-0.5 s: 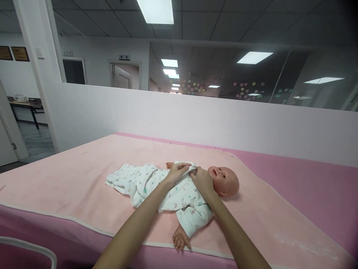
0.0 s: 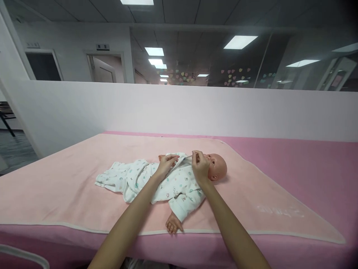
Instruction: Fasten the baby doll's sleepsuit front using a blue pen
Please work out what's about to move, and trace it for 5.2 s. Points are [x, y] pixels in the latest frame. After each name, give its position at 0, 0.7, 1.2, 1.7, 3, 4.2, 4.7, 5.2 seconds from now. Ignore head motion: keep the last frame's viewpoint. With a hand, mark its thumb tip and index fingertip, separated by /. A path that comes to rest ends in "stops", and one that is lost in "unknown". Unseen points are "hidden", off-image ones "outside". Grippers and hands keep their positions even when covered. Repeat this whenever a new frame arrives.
blue-capped pen: [189, 156] [179, 154] [176, 153] hidden [220, 195] stops
left hand: [179, 157]/[180, 157] [173, 154]/[176, 153] [165, 150]/[172, 156] [197, 175]/[201, 169] [192, 169]/[194, 166] stops

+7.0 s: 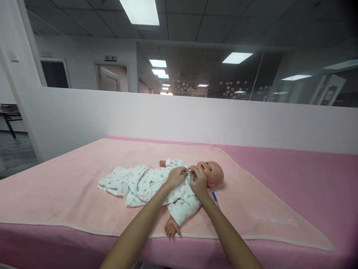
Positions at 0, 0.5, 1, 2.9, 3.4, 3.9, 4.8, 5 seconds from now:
right hand: [194, 175]/[188, 170] [195, 175]/[189, 169] [193, 174]/[188, 171] [194, 174]/[189, 175] [193, 174]/[188, 175] [196, 176]/[190, 170] [188, 175]/[183, 174] [184, 174]/[181, 175]

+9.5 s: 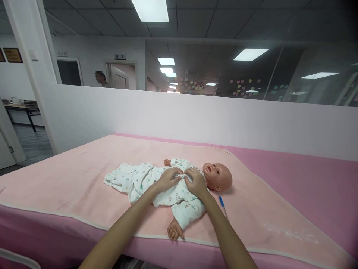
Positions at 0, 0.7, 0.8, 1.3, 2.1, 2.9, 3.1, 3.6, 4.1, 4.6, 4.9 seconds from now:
left hand: [182, 177]/[185, 176] [181, 175]/[184, 176] [181, 176]/[184, 177] [178, 178]/[180, 176] [170, 181]/[173, 177] [169, 180]/[169, 180] [168, 181]/[169, 179] [167, 181]/[169, 180] [167, 180]/[169, 181] [172, 178]/[167, 181] [171, 181]/[170, 178]
right hand: [187, 177]/[184, 177] [187, 175]/[185, 176] [187, 175]/[185, 176] [188, 175]/[185, 175] [175, 178]/[171, 178] [175, 177]/[172, 179] [175, 177]/[172, 179] [175, 177]/[172, 179] [174, 178]/[172, 179] [224, 193]/[223, 191] [218, 205]/[219, 199]

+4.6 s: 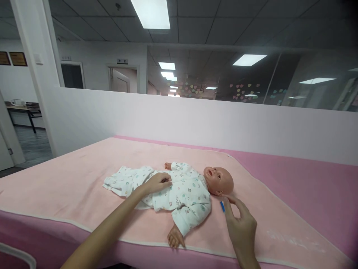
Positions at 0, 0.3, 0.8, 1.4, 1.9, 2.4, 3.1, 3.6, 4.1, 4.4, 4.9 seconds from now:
blue-capped pen: [224, 211] [224, 211] [224, 211] [226, 219] [227, 214] [223, 208] [169, 159] [169, 164] [187, 156] [174, 174] [190, 174]
left hand: [172, 183]/[168, 186] [172, 186]/[170, 183] [172, 188]/[171, 188] [172, 185]/[171, 186] [172, 183]/[171, 186] [171, 184]/[171, 186] [158, 163]/[161, 161] [157, 162]/[162, 162] [157, 161]/[166, 161] [159, 162]/[167, 163] [163, 165]/[169, 167]
right hand: [225, 199]/[225, 197] [219, 212]/[220, 205] [218, 214]/[217, 208] [232, 229]/[233, 230] [233, 213]/[235, 215] [226, 196]/[227, 204] [181, 154]/[178, 157] [184, 158]/[180, 160] [192, 145]/[188, 153] [184, 156]/[182, 164] [206, 161]/[203, 169]

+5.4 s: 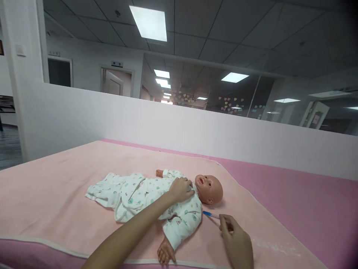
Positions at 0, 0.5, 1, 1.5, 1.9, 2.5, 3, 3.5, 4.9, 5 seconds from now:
blue-capped pen: [215, 217] [207, 211] stops
left hand: [192, 189]/[191, 188] [186, 185]/[187, 186] [185, 189]/[189, 188] stops
right hand: [222, 218]/[220, 222] [217, 216]/[219, 217] [188, 183]/[185, 182] [191, 188]/[187, 183] [191, 189]/[187, 183] [191, 189]/[187, 184] [191, 190]/[186, 185] stops

